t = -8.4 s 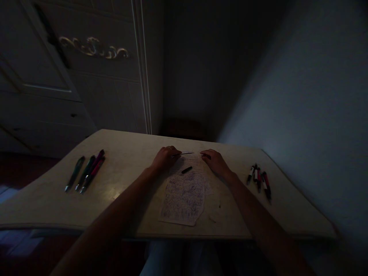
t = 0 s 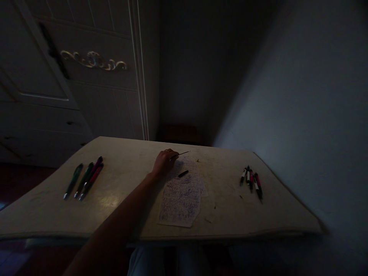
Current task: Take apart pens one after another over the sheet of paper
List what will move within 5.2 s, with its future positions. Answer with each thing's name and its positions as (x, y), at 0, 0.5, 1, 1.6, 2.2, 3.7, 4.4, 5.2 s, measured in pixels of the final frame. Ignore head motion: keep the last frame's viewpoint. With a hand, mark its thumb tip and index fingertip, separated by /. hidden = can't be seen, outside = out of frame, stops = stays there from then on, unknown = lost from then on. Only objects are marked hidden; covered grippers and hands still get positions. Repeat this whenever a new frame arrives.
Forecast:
blue pen: (175, 156) (175, 156) (177, 156) (176, 155) (177, 156) (184, 161) (183, 154) (185, 153)
black pen grip section: (183, 174) (183, 174) (186, 166) (196, 154) (193, 156) hidden hidden hidden
left hand: (177, 156)/(179, 156) (178, 157)/(180, 155) (178, 157)/(181, 155) (176, 155)/(178, 154) (177, 157)/(180, 157) (184, 163)/(188, 155) (175, 149)/(175, 153) (177, 151)/(176, 151)

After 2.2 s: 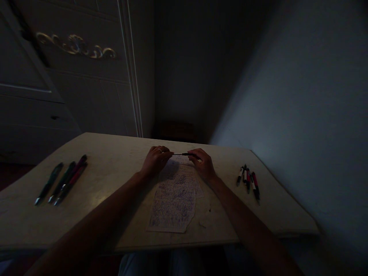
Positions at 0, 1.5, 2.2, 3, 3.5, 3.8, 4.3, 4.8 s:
blue pen: (170, 154) (177, 160) (177, 153) (179, 151) (178, 150) (176, 153) stops
left hand: (171, 155)/(173, 155) (178, 162)/(182, 154) (168, 146)/(169, 151) (170, 149)/(169, 149) (168, 147)/(167, 150) (167, 153)/(167, 148) (170, 151)/(167, 148) (169, 151)/(166, 144)
right hand: (189, 156)/(186, 153) (182, 159)/(181, 164) (188, 153)/(187, 156) (188, 153)/(188, 155) (189, 152)/(189, 155) (186, 155)/(187, 155) stops

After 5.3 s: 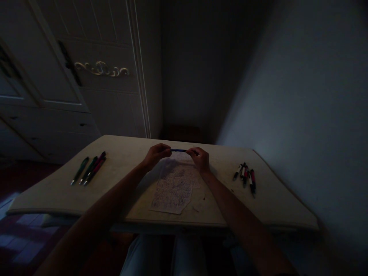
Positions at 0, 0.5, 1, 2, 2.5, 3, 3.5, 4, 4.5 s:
left hand: (171, 151)/(169, 149) (168, 145)/(168, 150) (174, 155)/(172, 152) (170, 149)/(167, 147) (168, 149)/(166, 147) (169, 150)/(167, 148) (169, 147)/(169, 147) (168, 147)/(167, 141) (167, 144)/(169, 151)
right hand: (186, 150)/(187, 152) (185, 152)/(187, 153) (187, 151)/(187, 154) (195, 157)/(192, 157) (192, 153)/(193, 151) (190, 155)/(191, 153) (188, 155)/(189, 155) (190, 152)/(190, 153) (190, 153)/(190, 153)

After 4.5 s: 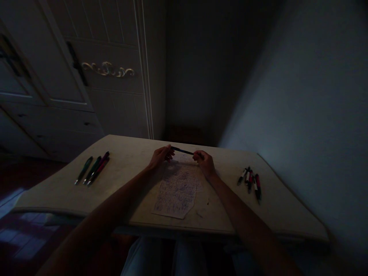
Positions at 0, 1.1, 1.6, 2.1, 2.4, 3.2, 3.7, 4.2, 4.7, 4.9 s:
blue pen: (182, 150) (183, 151) (181, 154) (183, 153) (180, 152) (158, 157) (160, 157) (165, 160) (165, 152) (166, 152)
left hand: (171, 146)/(173, 153) (175, 152)/(174, 149) (176, 154)/(174, 152) (175, 150)/(173, 152) (173, 148)/(171, 145) (153, 141)/(153, 146) (155, 143)/(155, 148) (159, 146)/(160, 148) (158, 141)/(163, 142) (157, 141)/(163, 141)

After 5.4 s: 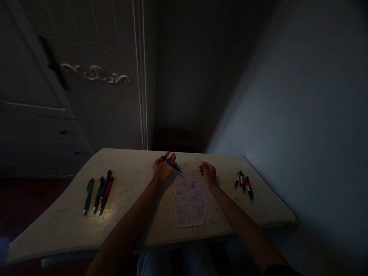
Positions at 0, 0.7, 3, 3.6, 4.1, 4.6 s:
blue pen: (171, 164) (169, 168) (256, 192) (258, 195) stops
green pen: (89, 196) (89, 196) (97, 189) (187, 180) (204, 179) (202, 169)
left hand: (164, 156)/(168, 152) (166, 156)/(169, 154) (95, 206)/(90, 208) (178, 185)/(176, 188) (194, 188)/(187, 186) (178, 173)/(175, 173)
right hand: (203, 162)/(201, 168) (204, 161)/(201, 168) (256, 196)/(257, 205) (265, 197)/(261, 199) (215, 177)/(201, 173) (209, 157)/(204, 163)

